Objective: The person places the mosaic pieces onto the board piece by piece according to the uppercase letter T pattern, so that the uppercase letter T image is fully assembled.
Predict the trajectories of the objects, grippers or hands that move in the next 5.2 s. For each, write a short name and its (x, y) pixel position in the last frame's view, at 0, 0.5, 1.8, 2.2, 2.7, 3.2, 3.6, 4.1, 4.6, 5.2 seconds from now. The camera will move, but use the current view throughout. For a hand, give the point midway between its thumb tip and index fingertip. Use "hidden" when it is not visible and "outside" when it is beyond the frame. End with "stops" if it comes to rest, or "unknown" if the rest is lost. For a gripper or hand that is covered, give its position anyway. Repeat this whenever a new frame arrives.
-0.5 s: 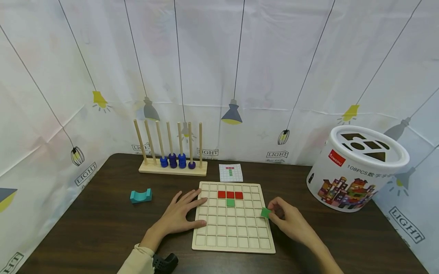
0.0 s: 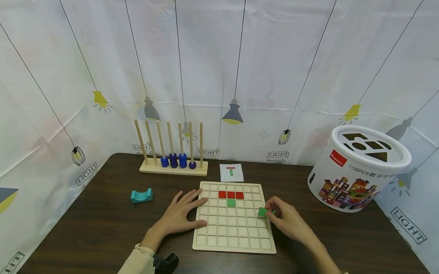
green square mosaic tile: (262, 212) (260, 211) (242, 206) (237, 208) (232, 210) stops
right hand: (271, 209) (268, 207) (252, 203) (246, 204) (242, 206) (241, 206) (245, 203) (258, 206) (271, 206) (275, 211)

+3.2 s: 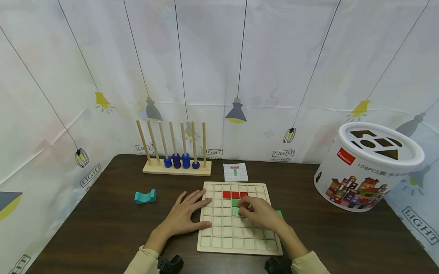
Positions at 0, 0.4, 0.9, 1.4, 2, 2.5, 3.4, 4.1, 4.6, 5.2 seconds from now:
green square mosaic tile: (279, 213) hidden hidden hidden (278, 214) (278, 207) (270, 199) (262, 201) (252, 204) (240, 215)
right hand: (245, 207) (250, 204) (264, 206) (276, 206) (281, 211) (282, 203) (276, 194) (269, 196) (260, 199) (248, 210)

